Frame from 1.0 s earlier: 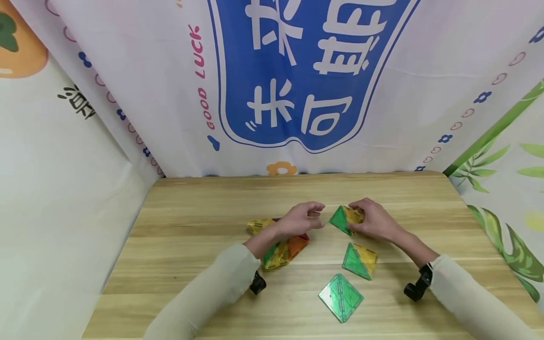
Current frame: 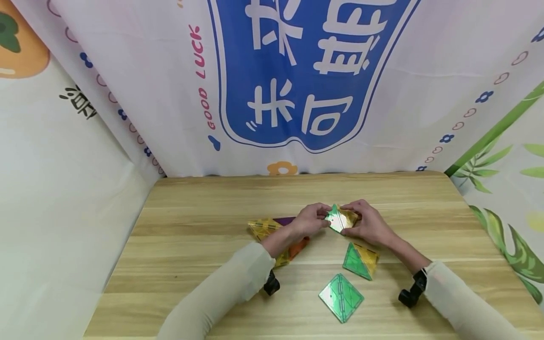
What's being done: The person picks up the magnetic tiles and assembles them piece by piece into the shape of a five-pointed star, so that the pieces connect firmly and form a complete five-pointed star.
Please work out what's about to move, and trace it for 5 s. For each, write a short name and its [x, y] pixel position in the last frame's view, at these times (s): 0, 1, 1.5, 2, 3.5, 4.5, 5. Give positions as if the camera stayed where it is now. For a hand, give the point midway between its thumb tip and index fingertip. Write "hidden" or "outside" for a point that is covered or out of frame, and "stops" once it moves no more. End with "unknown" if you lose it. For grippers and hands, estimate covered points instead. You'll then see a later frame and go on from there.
green and yellow magnetic tile pair: [342, 219] [336, 214] [318, 210] [294, 208] [282, 212] [275, 213] [266, 220]
left hand: [324, 216] [318, 210] [298, 205] [276, 204] [270, 204] [268, 207] [253, 213]
right hand: [334, 220] [328, 213] [310, 206] [291, 207] [284, 220] [274, 234] [285, 224]

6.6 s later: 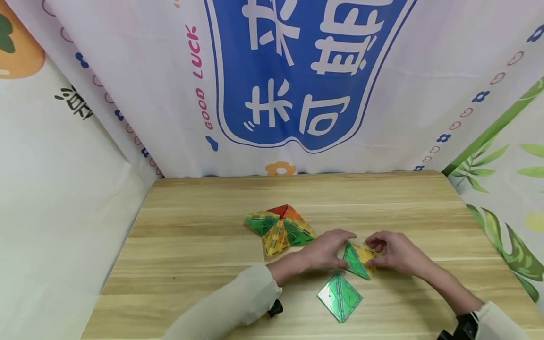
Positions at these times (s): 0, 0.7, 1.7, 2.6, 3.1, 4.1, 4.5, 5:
green and yellow magnetic tile pair: [360, 260] [357, 260] [346, 245] [293, 210] [279, 198] [275, 203] stops
left hand: [345, 250] [344, 255] [331, 243] [278, 204] [265, 194] [260, 201] [254, 210] [251, 220]
right hand: [358, 254] [357, 259] [349, 240] [295, 205] [279, 194] [278, 202] [291, 218] [299, 233]

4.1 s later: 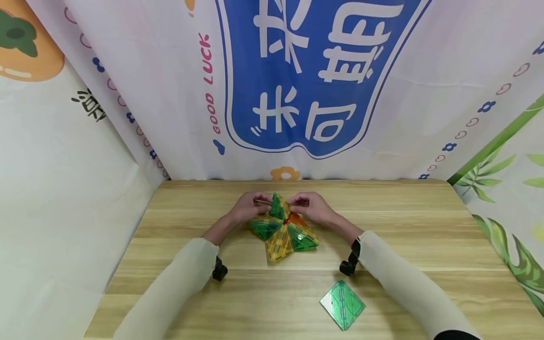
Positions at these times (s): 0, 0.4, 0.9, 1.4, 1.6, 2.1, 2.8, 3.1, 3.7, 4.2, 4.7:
multicolored magnetic tile star assembly: [288, 236] [289, 236] [289, 236] [296, 231] [297, 229] stops
green and yellow magnetic tile pair: [265, 228] [266, 227] [269, 228] [276, 237] stops
green and yellow magnetic tile pair: [280, 207] [279, 207] [280, 207] [272, 213] stops
all-green magnetic tile pair: [343, 305] [343, 305] [343, 305] [343, 305] [343, 305] [343, 305] [343, 302] [343, 302] [340, 288] [342, 282] [342, 279]
left hand: [265, 205] [258, 214] [255, 223] [261, 237] [263, 239] [284, 242] [322, 286] [324, 293] [322, 280] [326, 275] [330, 271]
right hand: [282, 206] [295, 223] [303, 237] [305, 218] [304, 215] [317, 226] [337, 283] [339, 295] [338, 283] [339, 278] [344, 276]

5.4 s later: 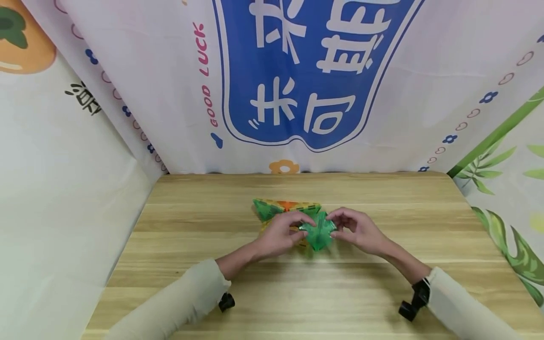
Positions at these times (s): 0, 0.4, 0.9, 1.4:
all-green magnetic tile pair: [319, 231] [301, 205] [290, 192] [288, 193]
left hand: [304, 231] [287, 203] [278, 189] [275, 190]
right hand: [321, 227] [302, 200] [291, 188] [288, 189]

